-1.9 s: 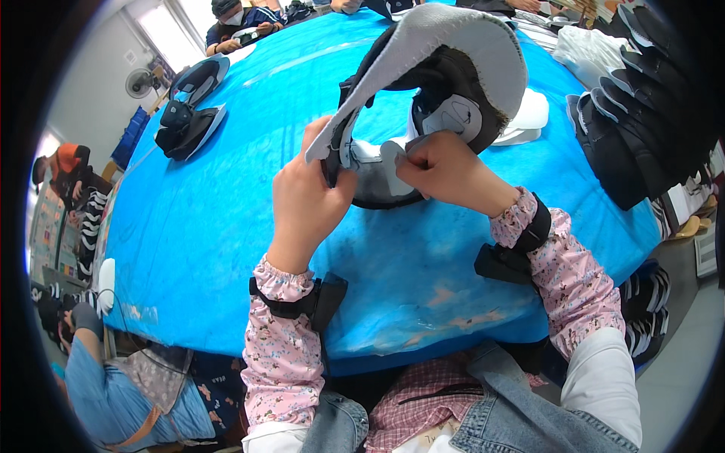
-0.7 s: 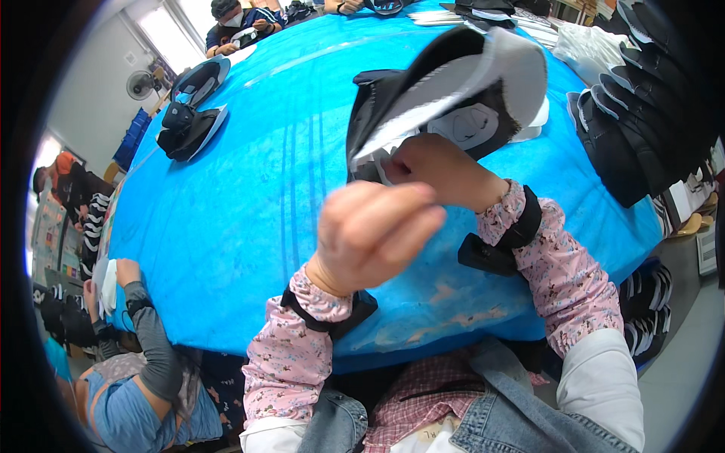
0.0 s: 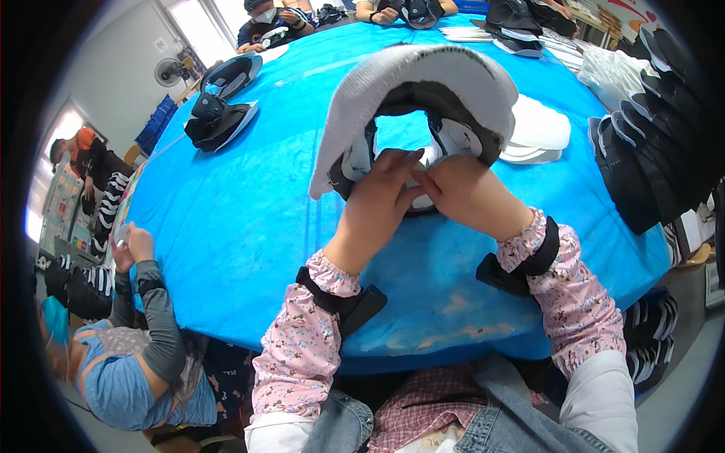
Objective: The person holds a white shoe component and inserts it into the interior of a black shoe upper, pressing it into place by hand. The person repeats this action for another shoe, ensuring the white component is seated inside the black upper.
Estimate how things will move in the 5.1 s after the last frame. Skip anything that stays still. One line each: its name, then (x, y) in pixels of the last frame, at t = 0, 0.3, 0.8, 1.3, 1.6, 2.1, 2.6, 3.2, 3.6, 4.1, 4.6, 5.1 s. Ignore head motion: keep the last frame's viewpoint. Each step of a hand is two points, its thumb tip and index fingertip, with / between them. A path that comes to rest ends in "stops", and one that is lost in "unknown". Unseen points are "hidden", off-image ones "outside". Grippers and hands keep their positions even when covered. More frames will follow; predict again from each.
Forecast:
black shoe upper with grey lining: (413, 113) (441, 115) (454, 133) (444, 127) (442, 116) (338, 166) (338, 171) (336, 173) (338, 173) (338, 170) (336, 162) (385, 124)
white heel insert: (421, 195) (428, 183) (445, 186) (441, 181) (438, 184) (417, 193) (404, 191) (405, 198) (397, 199) (397, 199) (421, 190) (439, 171)
left hand: (417, 190)/(424, 152) (424, 187)/(427, 150) (426, 191)/(429, 159) (422, 185)/(428, 154) (425, 182)/(431, 150) (405, 186)/(390, 174) (374, 195)/(364, 189) (373, 203)/(357, 187) (368, 200)/(354, 182) (374, 195)/(361, 182) (412, 175)/(408, 167) (427, 210)/(426, 184)
right hand: (417, 176)/(437, 187) (443, 174)/(471, 182) (466, 178)/(483, 184) (473, 196)/(491, 200) (455, 175)/(461, 165) (440, 171)/(430, 157) (430, 171)/(427, 167) (431, 177)/(431, 175) (423, 174)/(421, 170) (420, 172)/(419, 166) (439, 174)/(429, 151) (455, 152)/(453, 151)

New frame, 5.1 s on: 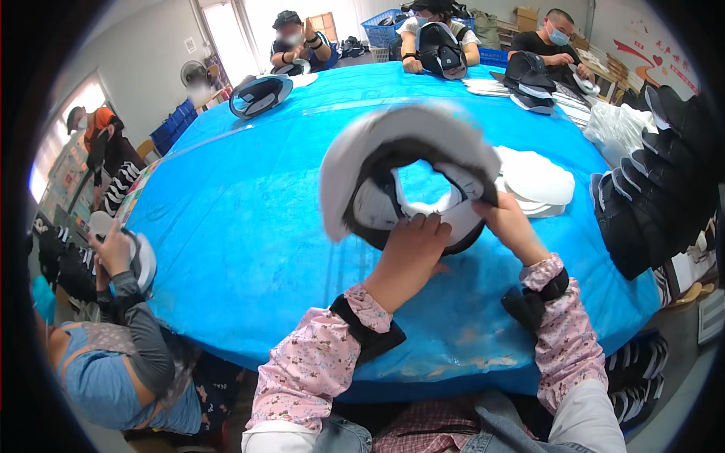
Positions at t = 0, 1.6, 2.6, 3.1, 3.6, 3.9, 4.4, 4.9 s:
black shoe upper with grey lining: (410, 170) (491, 280) (492, 295) (478, 272) (487, 313) (494, 324) (494, 315) (485, 274)
left hand: (440, 257)/(442, 232) (476, 144)/(481, 225) (459, 143)/(468, 255) (461, 119)/(453, 216) (541, 181)/(526, 212) (551, 201)/(552, 240) (485, 145)/(485, 267) (399, 95)/(457, 203)
right hand: (473, 204)/(470, 203) (556, 196)/(531, 236) (592, 165)/(537, 237) (602, 151)/(545, 211) (556, 176)/(540, 212) (591, 220)/(547, 249) (618, 185)/(554, 248) (642, 182)/(575, 235)

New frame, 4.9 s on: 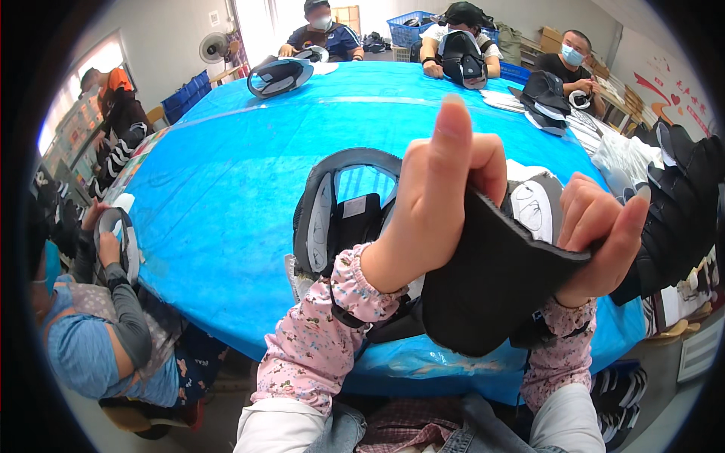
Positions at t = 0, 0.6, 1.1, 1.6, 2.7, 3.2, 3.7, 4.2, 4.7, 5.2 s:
black shoe upper with grey lining: (493, 272) (497, 269) (496, 290) (496, 307) (575, 104) (451, 56) (499, 72) (530, 76) (550, 201) (581, 298)
white heel insert: hidden hidden hidden hidden (497, 177) (434, 135) (465, 143) (472, 139) (519, 266) (510, 331)
left hand: (444, 95)/(472, 204) (476, 114)/(468, 207) (522, 153)/(499, 232) (482, 134)/(485, 236) (472, 135)/(529, 158) (386, 105)/(459, 102) (389, 113)/(454, 106) (414, 108)/(472, 107) (491, 236)/(489, 194) (499, 292)/(498, 267)
right hand: (643, 206)/(576, 249) (595, 166)/(541, 208) (526, 221)/(517, 234) (579, 175)/(532, 241) (512, 210)/(541, 214) (556, 141)/(541, 161) (579, 125)/(549, 173) (540, 134)/(538, 161) (566, 253)/(560, 270) (539, 351)/(532, 370)

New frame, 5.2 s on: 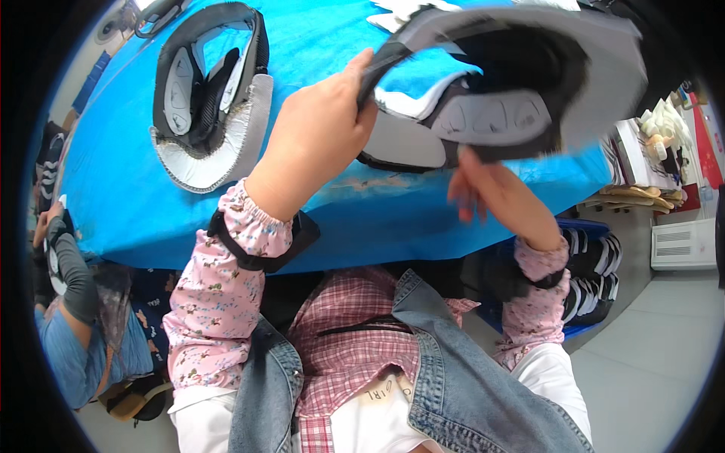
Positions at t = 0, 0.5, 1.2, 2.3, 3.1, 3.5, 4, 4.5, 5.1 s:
black shoe upper with grey lining: (493, 91) (492, 109) (512, 112) (512, 135) (488, 118) (484, 100) outside hidden hidden
white heel insert: (402, 142) (415, 145) (433, 151) (445, 164) (420, 152) hidden hidden hidden hidden
left hand: (368, 92)/(361, 68) (368, 125)/(386, 69) (392, 127)/(417, 72) (407, 135)/(442, 80) (411, 119)/(422, 84) (399, 78)/(407, 46) (364, 132)/(392, 83) (323, 155)/(342, 118) (284, 145)/(300, 106)
right hand: (458, 169)/(459, 200) (465, 152)/(473, 159) (460, 140)/(467, 138) (463, 145)/(464, 118) (436, 195)/(428, 154) (361, 184)/(392, 130) unknown

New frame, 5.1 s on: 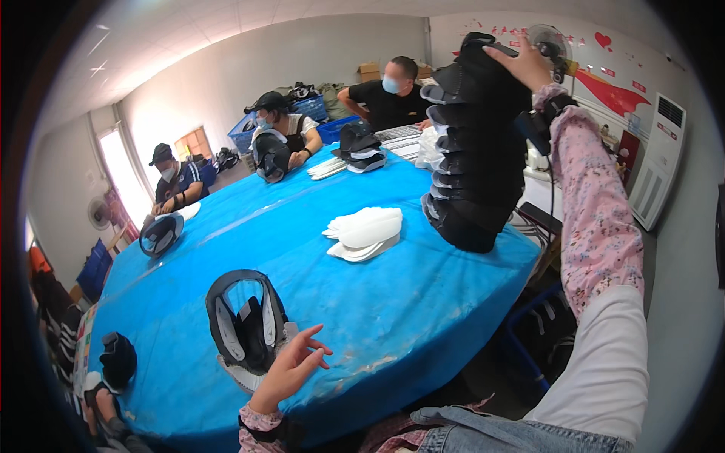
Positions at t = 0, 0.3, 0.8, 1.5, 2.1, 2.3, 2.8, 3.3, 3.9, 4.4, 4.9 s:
black shoe upper with grey lining: (476, 74) (480, 84) (476, 85) (451, 77) stops
black shoe upper with grey lining: (249, 326) (249, 326) (249, 326) (263, 334) (312, 313) (317, 315) (305, 317) (304, 321) (304, 321) (306, 324) (289, 327)
white heel insert: hidden hidden hidden (369, 229) (383, 240) (387, 241) (366, 243) (366, 243) (349, 240) (381, 236) (382, 252)
left hand: (322, 354)/(322, 329) (310, 342)/(314, 321) (251, 355)/(253, 333) (250, 374)/(236, 358) (299, 376)/(289, 353) (299, 377)/(288, 357) (243, 309)/(255, 301) (260, 284)/(266, 279) (265, 308)/(253, 292) (292, 373)/(283, 351) (244, 331)/(234, 317)
right hand: (486, 49)/(520, 31) (493, 63)/(509, 46) (492, 44)/(509, 28) (379, 250)/(380, 230) (387, 254)/(395, 236) (385, 254)/(392, 232) (324, 256)/(320, 253) (313, 265)/(308, 258) (345, 247)/(342, 233) (389, 246)/(391, 235) (392, 266)/(391, 252)

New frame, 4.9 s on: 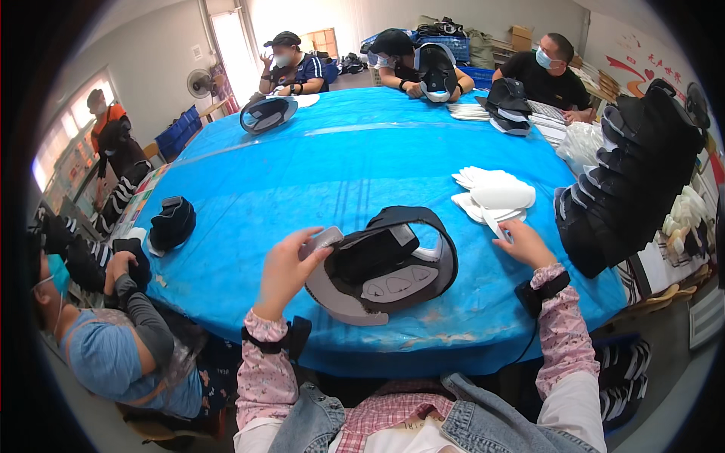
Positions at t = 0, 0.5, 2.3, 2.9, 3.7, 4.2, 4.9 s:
black shoe upper with grey lining: (379, 266) (375, 264) (454, 243) (461, 242) (477, 240) (474, 224) (436, 216)
white heel insert: (494, 224) (494, 228) (469, 259) (461, 257) (462, 282) (459, 266) (443, 248)
left hand: (325, 247)/(319, 227) (310, 292)/(305, 267) (459, 247)/(465, 234) (458, 253)/(454, 255) (457, 352)/(476, 244) (456, 228)/(452, 237) (401, 265)/(404, 240)
right hand: (495, 242)/(500, 228) (494, 244)/(499, 228) (458, 249)/(440, 267) (490, 250)/(454, 251) (471, 290)/(466, 274) (450, 273)/(457, 266) (454, 246)/(444, 247)

